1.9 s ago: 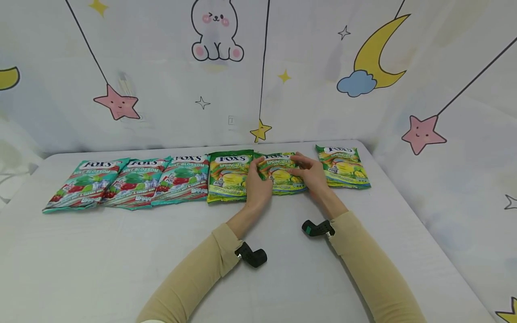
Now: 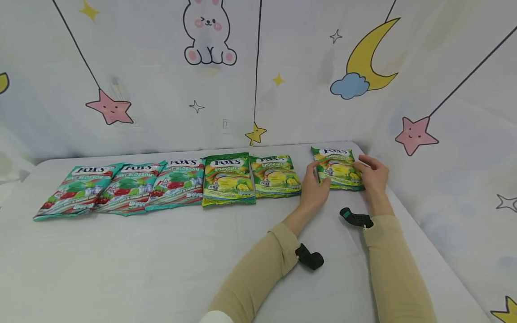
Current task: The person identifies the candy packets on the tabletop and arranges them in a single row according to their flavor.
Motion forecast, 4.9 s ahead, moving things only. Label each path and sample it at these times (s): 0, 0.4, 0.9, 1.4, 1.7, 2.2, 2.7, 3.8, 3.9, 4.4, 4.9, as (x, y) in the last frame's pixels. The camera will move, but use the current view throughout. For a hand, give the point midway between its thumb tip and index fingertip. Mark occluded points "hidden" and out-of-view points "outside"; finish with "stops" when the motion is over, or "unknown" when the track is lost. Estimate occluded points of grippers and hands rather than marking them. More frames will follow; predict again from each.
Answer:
green and yellow Fox's candy packet: (337, 169) (337, 169) (337, 170) (337, 172) (336, 171) (335, 170) (327, 171) (320, 171) stops
left hand: (326, 169) (326, 168) (327, 169) (328, 170) (329, 171) (327, 170) (318, 169) (310, 171) stops
right hand: (360, 158) (359, 157) (355, 158) (352, 159) (349, 160) (349, 159) (341, 160) (334, 161) stops

